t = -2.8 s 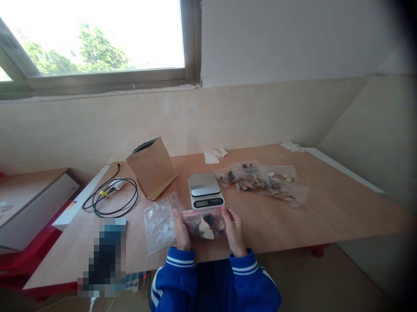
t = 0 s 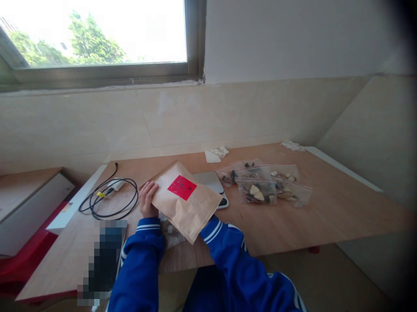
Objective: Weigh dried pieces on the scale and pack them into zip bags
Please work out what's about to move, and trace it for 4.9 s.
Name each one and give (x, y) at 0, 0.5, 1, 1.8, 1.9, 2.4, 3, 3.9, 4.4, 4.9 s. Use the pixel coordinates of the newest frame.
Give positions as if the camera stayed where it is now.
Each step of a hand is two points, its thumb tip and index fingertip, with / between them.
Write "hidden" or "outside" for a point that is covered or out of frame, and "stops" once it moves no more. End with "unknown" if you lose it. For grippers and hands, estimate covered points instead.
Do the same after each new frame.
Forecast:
kraft paper pouch with red label: (184, 201) (183, 201) (175, 194) (171, 186) (167, 179) (163, 175) (163, 176) (172, 190) (182, 202) (174, 195)
left hand: (155, 194)/(157, 186) (153, 194)/(155, 186) (154, 192)/(152, 184) (154, 194)/(152, 186) (152, 195)/(151, 187) (152, 196)/(149, 188) (152, 196)/(150, 188) (148, 192)/(146, 185) (150, 195)/(152, 187) (152, 192)/(150, 185)

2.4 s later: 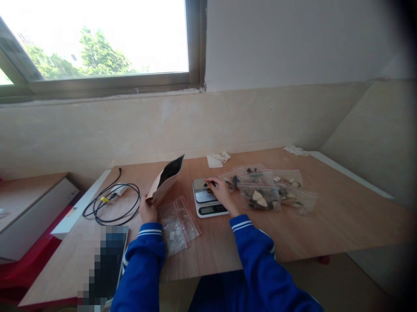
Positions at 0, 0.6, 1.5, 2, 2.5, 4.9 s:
kraft paper pouch with red label: (166, 180) (166, 181) (175, 195) (184, 207) (176, 200) (163, 178)
right hand: (211, 183)/(205, 182) (208, 190)/(202, 188) (195, 208)/(187, 206) unknown

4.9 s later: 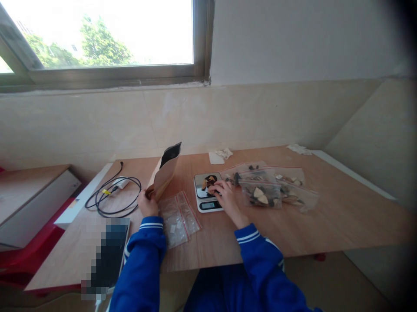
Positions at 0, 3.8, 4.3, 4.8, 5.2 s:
kraft paper pouch with red label: (164, 172) (183, 201) (178, 194) (180, 191) (179, 189)
handful of dried peel pieces: (211, 188) (220, 187) (220, 187) (220, 187) hidden

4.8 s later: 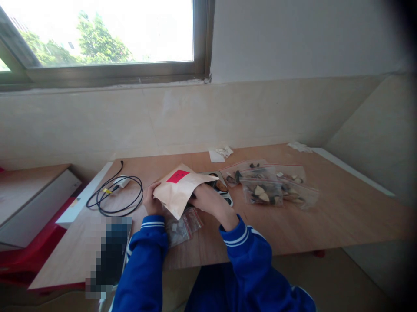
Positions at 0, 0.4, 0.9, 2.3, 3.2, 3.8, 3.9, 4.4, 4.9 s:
kraft paper pouch with red label: (181, 189) (180, 187) (179, 176) (174, 169) (167, 166) stops
handful of dried peel pieces: hidden (199, 192) (208, 162) (193, 137) (209, 186) (208, 181) (207, 185) stops
tan dried peel piece: hidden hidden hidden hidden (194, 208) (194, 208) (194, 208) (194, 208) (190, 196)
right hand: (185, 197)/(177, 187) (192, 191)/(192, 194) (205, 158)/(201, 163) (188, 133)/(188, 141) (198, 160)/(198, 167) (201, 184)/(203, 180) (200, 190)/(203, 187) (197, 204)/(190, 201) (190, 199)/(187, 198)

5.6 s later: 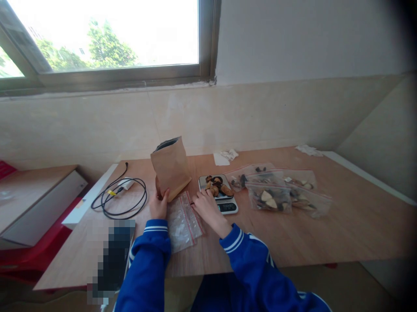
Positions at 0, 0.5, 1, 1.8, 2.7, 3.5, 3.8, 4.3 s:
left hand: (169, 190)/(164, 188) (169, 190)/(165, 189) (169, 190)/(164, 188) (167, 191)/(160, 186) (160, 193)/(149, 186) (184, 224)/(183, 220) (182, 221)/(182, 222) (189, 224)/(184, 212)
right hand: (194, 202)/(193, 201) (229, 176)/(226, 178) unknown

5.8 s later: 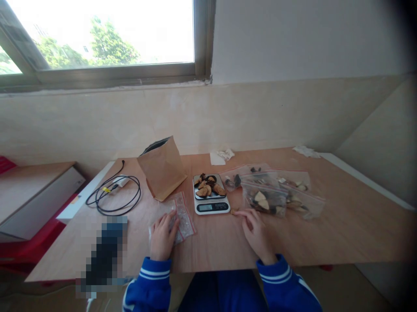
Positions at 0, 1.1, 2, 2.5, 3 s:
clear zip bag with red seal: (167, 224) (175, 204) (176, 199) stops
handful of dried peel pieces: (218, 189) (218, 189) (219, 191) (220, 185) (165, 197)
left hand: (177, 221)/(176, 212) (158, 207)/(160, 200) unknown
right hand: (243, 217)/(235, 216) (211, 205)/(209, 211) (230, 202)/(225, 196) (223, 190)/(223, 187) (208, 185)/(203, 182)

